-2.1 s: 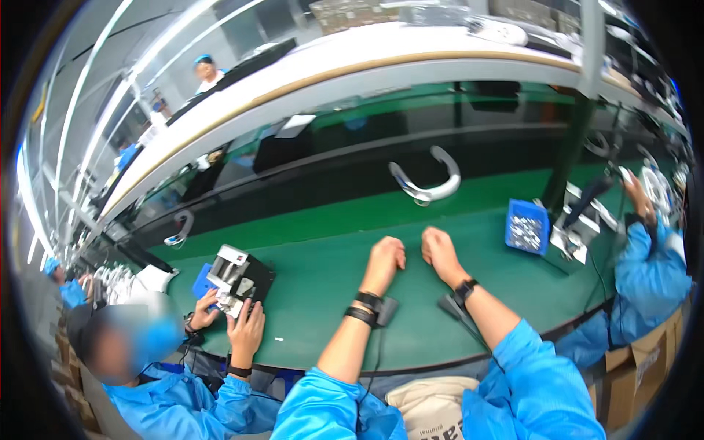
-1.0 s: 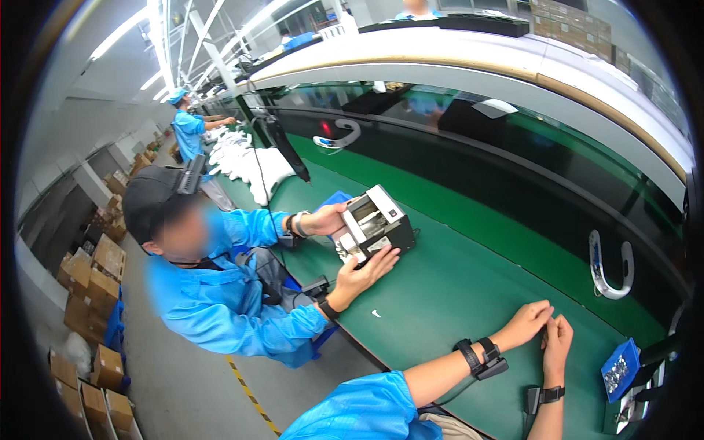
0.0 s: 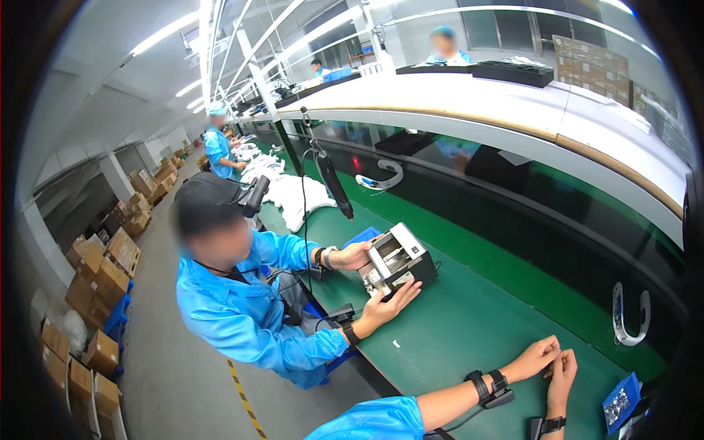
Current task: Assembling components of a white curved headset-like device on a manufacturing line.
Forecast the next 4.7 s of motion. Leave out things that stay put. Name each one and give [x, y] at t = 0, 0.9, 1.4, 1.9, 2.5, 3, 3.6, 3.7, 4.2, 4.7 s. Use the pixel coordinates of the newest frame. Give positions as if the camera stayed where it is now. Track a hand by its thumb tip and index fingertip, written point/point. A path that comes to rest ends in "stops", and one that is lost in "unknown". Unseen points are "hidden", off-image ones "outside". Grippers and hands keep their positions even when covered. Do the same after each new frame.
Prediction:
left hand: [560, 350]/[554, 355] [555, 339]/[553, 342] [557, 337]/[554, 337] [561, 345]/[558, 342] [553, 357]/[550, 354] [546, 365]/[547, 361] [544, 364]/[543, 364] [547, 360]/[544, 362] [564, 345]/[558, 350] [564, 351]/[560, 354]
right hand: [560, 351]/[557, 362] [562, 343]/[558, 350] [563, 342]/[559, 348] [570, 332]/[566, 338] [569, 330]/[566, 336] [565, 335]/[563, 340] [561, 340]/[559, 346] [559, 342]/[558, 348] [561, 359]/[564, 349] [562, 362]/[567, 352]

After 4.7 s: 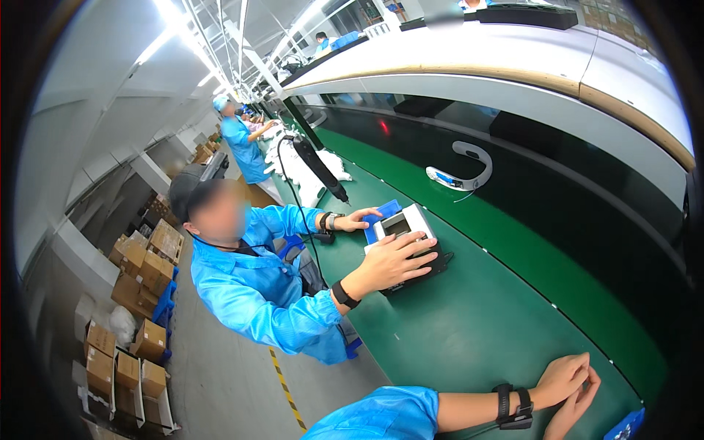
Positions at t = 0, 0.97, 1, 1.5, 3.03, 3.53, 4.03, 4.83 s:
white curved headset-like device: [469, 178] [469, 178] [469, 178] [469, 178] hidden hidden hidden [585, 315]
right hand: [579, 380]/[588, 367] [577, 381]/[585, 368] [577, 380]/[586, 367] [573, 379]/[586, 364] [552, 359]/[553, 354] [551, 361]/[552, 358] [550, 361]/[550, 358] [622, 421]/[628, 413]

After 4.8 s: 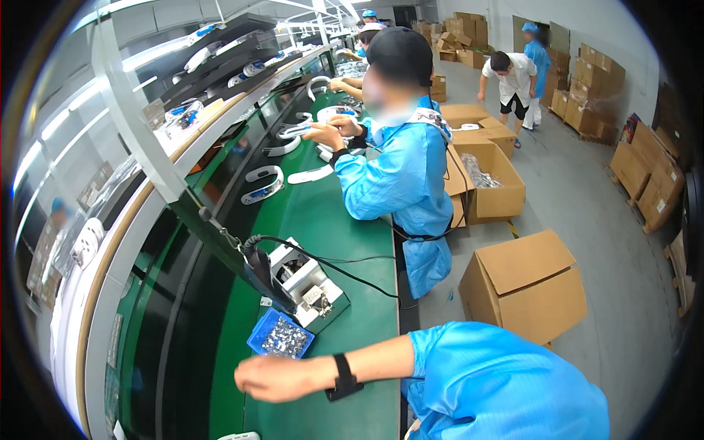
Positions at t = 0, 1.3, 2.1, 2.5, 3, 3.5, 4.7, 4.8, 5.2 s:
white curved headset-like device: [240, 437] outside outside outside outside outside [253, 418] [251, 418] [254, 411]
black electric screwdriver: [265, 276] [265, 276] [265, 276] [265, 276] [265, 276] [265, 276] [296, 272] [293, 272] [290, 301]
small metal clip: hidden hidden hidden [272, 357] outside hidden hidden hidden hidden
left hand: outside outside outside outside outside/[259, 439] outside/[256, 435] [271, 433]/[260, 420] [270, 432]/[260, 419] [275, 422]/[266, 408]
right hand: [255, 390]/[249, 387] [281, 349]/[272, 346] [283, 347]/[278, 345] [274, 357]/[273, 355] outside [291, 422]/[269, 421] [276, 267]/[279, 255] [273, 270]/[276, 259] [278, 258]/[268, 258]

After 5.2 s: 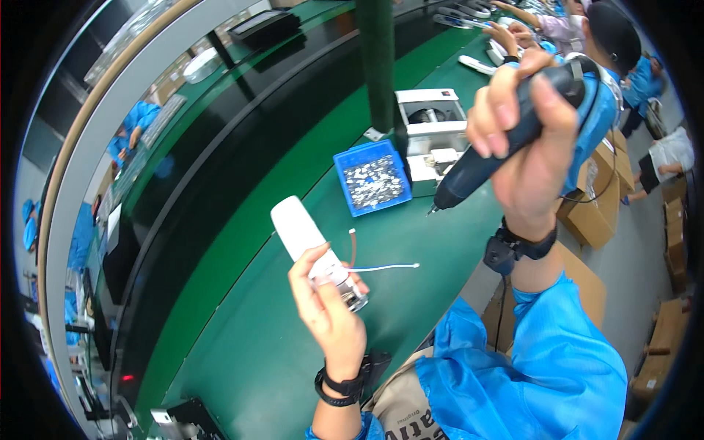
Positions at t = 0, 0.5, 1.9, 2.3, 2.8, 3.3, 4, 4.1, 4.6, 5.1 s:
white curved headset-like device: [308, 244] [302, 238] [342, 288] [346, 285] [303, 248] [303, 247] [305, 237] [305, 236] [304, 236] [293, 237]
black electric screwdriver: [515, 132] [342, 176] [257, 182] [273, 167] [470, 119] [477, 130] [369, 192] [364, 192] [368, 187] [287, 214]
left hand: [321, 272]/[320, 248] [322, 268]/[325, 244] [323, 273]/[323, 248] [322, 271]/[314, 241] [311, 274]/[312, 251] [319, 275]/[312, 253] [339, 271]/[329, 245] [340, 271]/[330, 246] [338, 269]/[332, 246] [332, 273]/[320, 247]
right hand: [549, 78]/[525, 70] [419, 45]/[306, 47] [185, 284]/[190, 208] [204, 267]/[213, 202] [461, 90]/[464, 91] [480, 84]/[473, 85] [484, 111]/[241, 87] [453, 117]/[235, 105] [426, 110]/[239, 120] [190, 302]/[150, 211]

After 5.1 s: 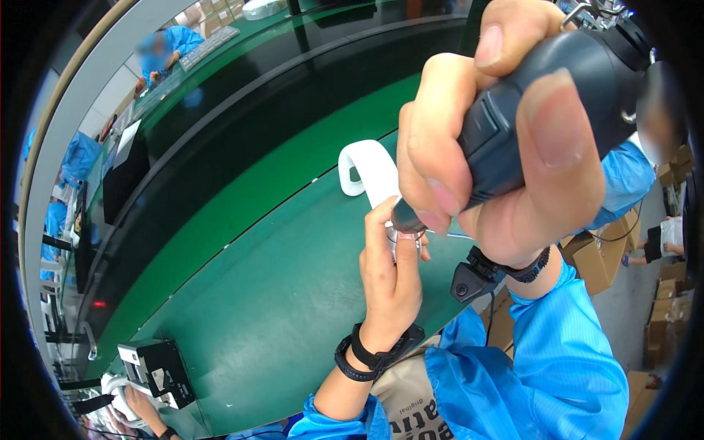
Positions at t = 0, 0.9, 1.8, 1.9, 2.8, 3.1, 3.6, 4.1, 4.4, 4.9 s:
white curved headset-like device: [376, 178] [382, 190] [392, 191] [387, 193] [390, 197] [392, 196] [391, 194] [391, 192] stops
black electric screwdriver: [523, 126] [545, 148] [534, 110] stops
left hand: [409, 228]/[401, 198] [408, 238]/[388, 186] [429, 244]/[396, 187] [422, 251]/[390, 186] [399, 279]/[398, 193] [398, 270]/[395, 188] [397, 262]/[402, 190] [406, 270]/[396, 187] [404, 267]/[394, 190] [408, 263]/[390, 190]
right hand: [644, 138]/[506, 12] [552, 130]/[552, 102] [461, 238]/[456, 222] [455, 262]/[452, 249] [434, 302]/[431, 293] [419, 261]/[424, 250] [422, 258]/[423, 249] [428, 258]/[420, 250] [421, 254]/[420, 204] [413, 257]/[397, 213]

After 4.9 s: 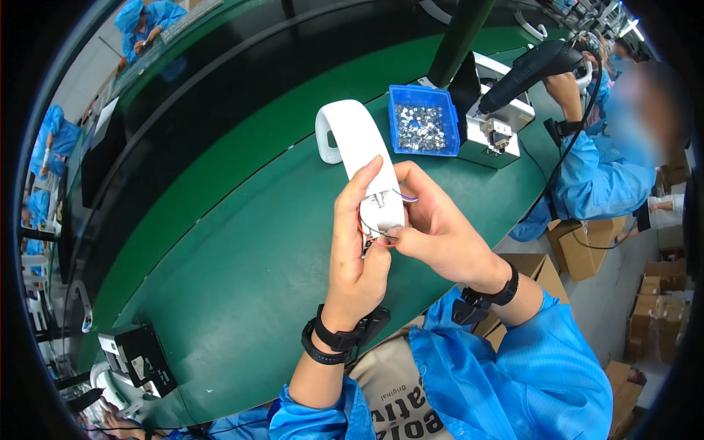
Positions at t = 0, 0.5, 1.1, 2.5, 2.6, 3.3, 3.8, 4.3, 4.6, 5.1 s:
left hand: [384, 243]/[364, 159] [378, 244]/[367, 163] [381, 224]/[332, 164] [380, 228]/[341, 167] [380, 228]/[341, 167] [381, 222]/[336, 164] [387, 224]/[341, 160] [390, 230]/[333, 168] [386, 234]/[341, 174] [384, 239]/[352, 177]
right hand: [390, 236]/[373, 185] [404, 236]/[402, 175] [452, 218]/[452, 210] [429, 240]/[422, 231] [430, 241]/[422, 233] [418, 234]/[417, 223] [420, 235]/[413, 221] [407, 230]/[385, 192] [400, 233]/[378, 203] [405, 241]/[405, 194]

